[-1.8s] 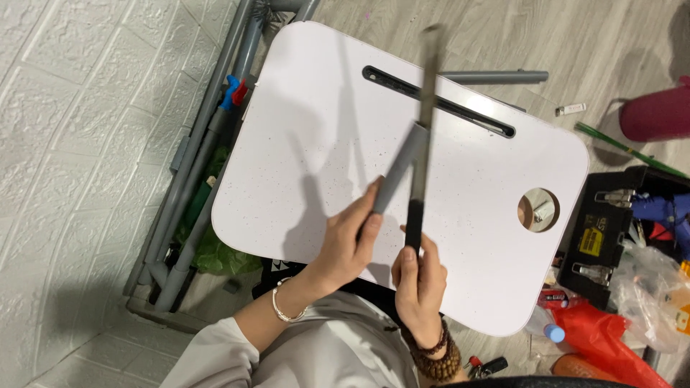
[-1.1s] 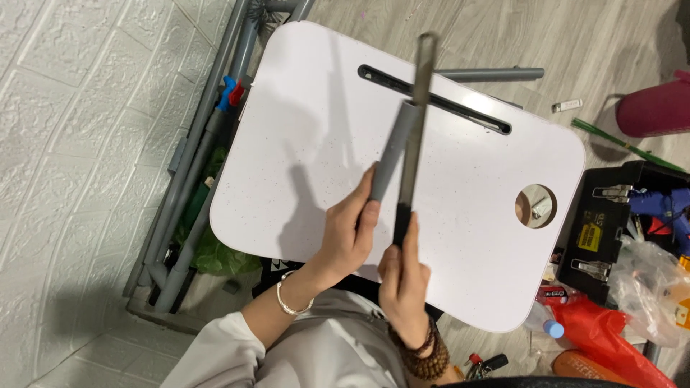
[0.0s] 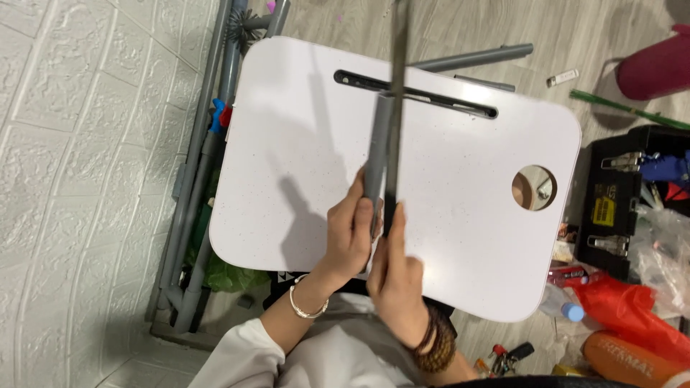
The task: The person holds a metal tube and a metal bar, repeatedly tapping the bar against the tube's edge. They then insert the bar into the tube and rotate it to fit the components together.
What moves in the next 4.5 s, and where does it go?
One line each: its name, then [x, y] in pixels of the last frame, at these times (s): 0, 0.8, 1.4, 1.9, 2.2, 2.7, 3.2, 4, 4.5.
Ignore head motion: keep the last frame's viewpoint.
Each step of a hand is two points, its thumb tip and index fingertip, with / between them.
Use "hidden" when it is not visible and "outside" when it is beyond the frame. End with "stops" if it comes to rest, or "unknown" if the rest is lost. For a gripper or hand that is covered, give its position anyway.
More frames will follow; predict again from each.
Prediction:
short gray pipe: [375, 172] [363, 172] [381, 184] [362, 156] [377, 167] [372, 169] [396, 183] [389, 174] [412, 201]
flat metal saw blade with black handle: [395, 124] [375, 139] [422, 114] [390, 155] [410, 138] [406, 138] [444, 110] [420, 147] [459, 119]
left hand: [364, 203]/[369, 166] [354, 202]/[360, 165] [370, 215]/[371, 175] [355, 195]/[350, 155] [372, 201]/[366, 162] [364, 205]/[360, 163] [386, 214]/[384, 173] [379, 203]/[378, 167] [397, 227]/[402, 191]
right hand: [380, 249]/[399, 216] [379, 255]/[391, 228] [405, 231]/[426, 195] [388, 248]/[402, 211] [395, 238]/[416, 202] [402, 231]/[413, 192] [417, 221]/[444, 186] [408, 241]/[423, 201] [431, 227]/[453, 189]

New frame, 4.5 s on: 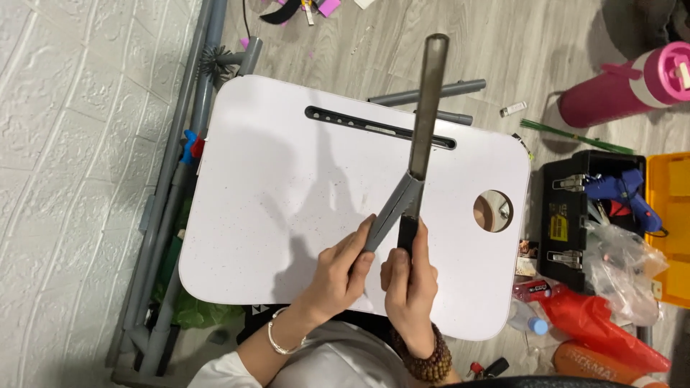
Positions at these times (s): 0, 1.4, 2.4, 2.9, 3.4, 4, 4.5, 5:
short gray pipe: [381, 228] [362, 264] [365, 263] [365, 263] [367, 265] [368, 261] [367, 244] [370, 248]
flat metal saw blade with black handle: [420, 151] [401, 259] [407, 255] [404, 253] [406, 256] [411, 248] [411, 204] [415, 210]
left hand: [368, 255]/[371, 219] [369, 267]/[378, 254] [368, 265]/[378, 254] [364, 271]/[378, 256] [366, 274]/[378, 255] [367, 267]/[379, 251] [363, 264]/[360, 259] [367, 269]/[372, 231]
right hand: [401, 252]/[419, 216] [371, 288]/[386, 298] [367, 290]/[385, 299] [367, 292]/[385, 299] [365, 292]/[384, 305] [365, 289]/[384, 299] [373, 294]/[400, 265] [378, 295]/[406, 272]

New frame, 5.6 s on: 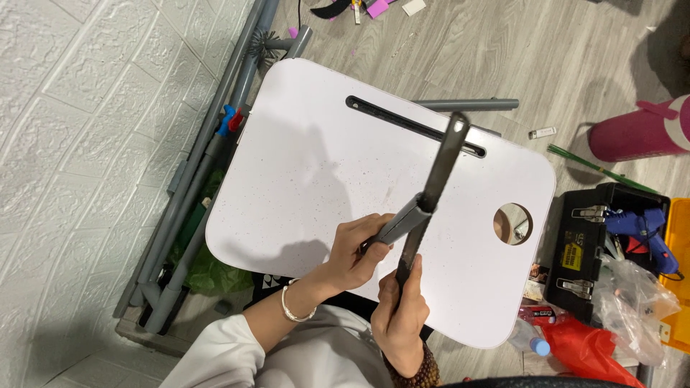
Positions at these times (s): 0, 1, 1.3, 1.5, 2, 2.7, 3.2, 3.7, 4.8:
short gray pipe: [392, 230] [385, 235] [390, 241] [386, 240] [382, 239] [384, 245] [383, 246] [378, 240] [368, 247]
flat metal saw blade with black handle: [430, 199] [414, 207] [429, 199] [411, 200] [405, 207] [409, 222] [409, 222] [412, 199] [400, 206]
left hand: [385, 245]/[402, 222] [376, 249]/[397, 227] [384, 250]/[401, 232] [375, 248]/[397, 232] [364, 239]/[411, 220] [384, 248]/[399, 233] [386, 243]/[403, 240] [382, 227]/[410, 220] [380, 231]/[393, 233]
right hand: [392, 284]/[419, 261] [386, 288]/[409, 266] [392, 285]/[414, 263] [389, 285]/[408, 263] [392, 280]/[406, 261] [387, 282]/[405, 272] [385, 285]/[403, 273] [385, 283]/[404, 258] [386, 291]/[398, 255]

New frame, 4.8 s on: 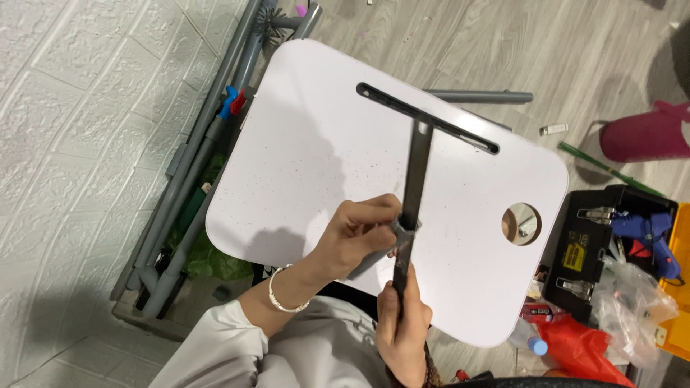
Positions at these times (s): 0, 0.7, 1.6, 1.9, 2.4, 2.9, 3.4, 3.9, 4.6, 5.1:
short gray pipe: [381, 250] [408, 250] [411, 247] [412, 254] [408, 230] [407, 246] [405, 256] [396, 259] [394, 252] [401, 230]
flat metal saw blade with black handle: [411, 205] [448, 202] [451, 194] [452, 205] [418, 220] [454, 200] [463, 199] [491, 238] [519, 194] [449, 201]
left hand: [394, 235]/[407, 236] [411, 257]/[426, 248] [416, 256]/[430, 242] [423, 265]/[433, 254] [412, 238]/[419, 229] [429, 260]/[433, 248] [433, 267]/[439, 257] [434, 277]/[433, 254] [411, 258]/[400, 251] [410, 235]/[403, 237]
right hand: [392, 291]/[407, 255] [410, 283]/[403, 303] [407, 279]/[399, 300] [410, 285]/[402, 302] [395, 289]/[390, 316] [411, 285]/[407, 307] [417, 283]/[413, 307] [426, 293]/[411, 310] [430, 278]/[411, 280] [403, 277]/[391, 300]

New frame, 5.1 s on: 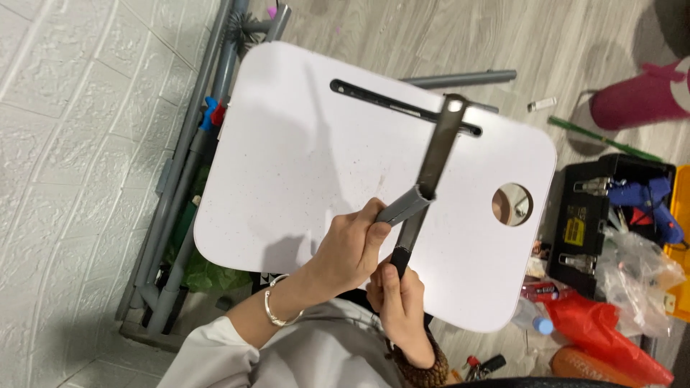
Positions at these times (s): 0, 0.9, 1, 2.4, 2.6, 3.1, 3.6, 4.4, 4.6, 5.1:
short gray pipe: [379, 221] [388, 207] [387, 197] [395, 182] [389, 176] [402, 189] [386, 198] [394, 199] [395, 206] [392, 199]
flat metal saw blade with black handle: [427, 185] [432, 150] [435, 138] [425, 167] [418, 163] [451, 148] [443, 123] [468, 138] [466, 135] [450, 145]
left hand: [386, 225]/[384, 227] [396, 209]/[393, 204] [390, 197]/[387, 199] [401, 183]/[395, 190] [393, 177]/[386, 187] [410, 194]/[415, 180] [384, 208]/[391, 210] [393, 214]/[382, 208] [397, 218]/[390, 208] [399, 211]/[383, 210]
right hand: [388, 268]/[380, 292] [403, 237]/[396, 263] [398, 233]/[393, 262] [397, 241]/[393, 271] [394, 240]/[387, 273] [410, 229]/[408, 254] [426, 227]/[429, 197] [439, 229]/[430, 205] [437, 223]/[424, 205] [425, 225]/[403, 233]

